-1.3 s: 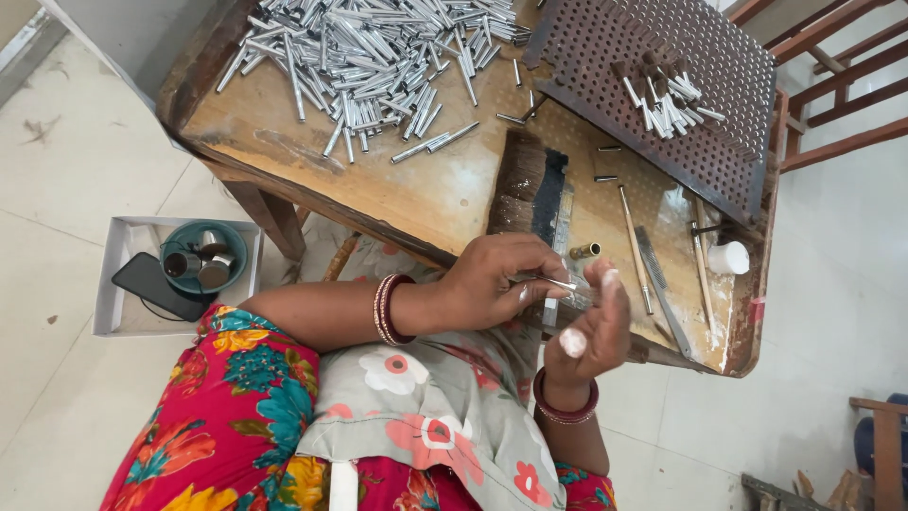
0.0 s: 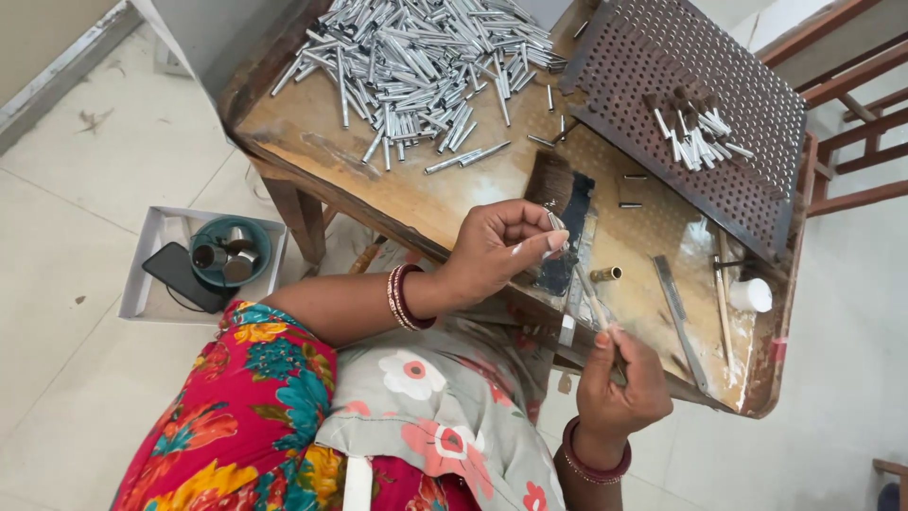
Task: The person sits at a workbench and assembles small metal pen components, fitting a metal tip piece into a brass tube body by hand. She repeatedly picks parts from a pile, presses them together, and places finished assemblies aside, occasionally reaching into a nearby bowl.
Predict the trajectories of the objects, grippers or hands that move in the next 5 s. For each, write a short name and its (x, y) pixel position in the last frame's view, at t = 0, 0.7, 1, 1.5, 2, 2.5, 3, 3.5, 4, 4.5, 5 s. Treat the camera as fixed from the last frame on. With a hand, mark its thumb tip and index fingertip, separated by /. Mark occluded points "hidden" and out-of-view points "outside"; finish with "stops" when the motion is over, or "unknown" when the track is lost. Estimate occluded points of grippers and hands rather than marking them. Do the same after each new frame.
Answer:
small silver metal tube: (555, 223) (564, 250) (585, 307) (575, 320) (571, 324) (575, 306) (587, 317) (606, 357) (594, 361) (692, 226) hidden
thin wooden rod with metal tip: (594, 302) (642, 269) (654, 277) stops
left hand: (556, 238)/(552, 240) (564, 267)/(556, 267) (580, 322)/(576, 306) (573, 294)/(570, 296) (573, 289)/(568, 301) (581, 319)/(566, 317) (588, 335)/(563, 323) (548, 379)/(548, 351) (540, 375)/(537, 357) (547, 289)/(533, 274) (531, 277)/(549, 192)
right hand: (608, 330)/(619, 329) (650, 305)/(659, 297) (574, 331)/(583, 315) (572, 339)/(582, 327) (569, 342)/(578, 332) (537, 339)/(551, 339) (556, 341)/(578, 332) (607, 368)/(614, 361) (601, 376)/(600, 364) (698, 240)/(703, 232) (574, 273)/(587, 261)

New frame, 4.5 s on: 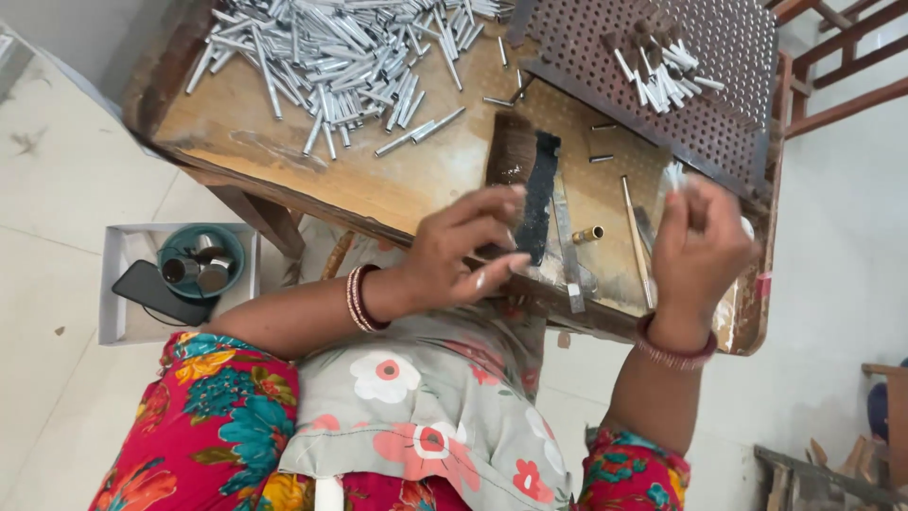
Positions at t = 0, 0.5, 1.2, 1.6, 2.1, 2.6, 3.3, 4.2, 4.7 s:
short brass tube: (587, 234) (587, 234) (587, 234) (587, 234) (587, 234) (587, 234) hidden (605, 237) (620, 239)
small tuft of brown bristles: hidden hidden hidden (498, 231) (545, 262) (554, 275) hidden (602, 226) (617, 228)
left hand: (522, 271)/(505, 256) (506, 255)/(514, 161) (474, 228)/(478, 180) (489, 242)/(485, 229) (523, 255)/(512, 240) (543, 269)/(532, 268) (601, 239)/(648, 182) (522, 195)/(500, 196) (511, 183)/(497, 167)
right hand: (682, 193)/(687, 184) (551, 247)/(563, 232) (495, 231)/(500, 222) (504, 229)/(515, 230) (543, 256)/(558, 254) (582, 286)/(588, 272) (619, 232)/(618, 231) (577, 228)/(596, 225) (582, 225)/(608, 227)

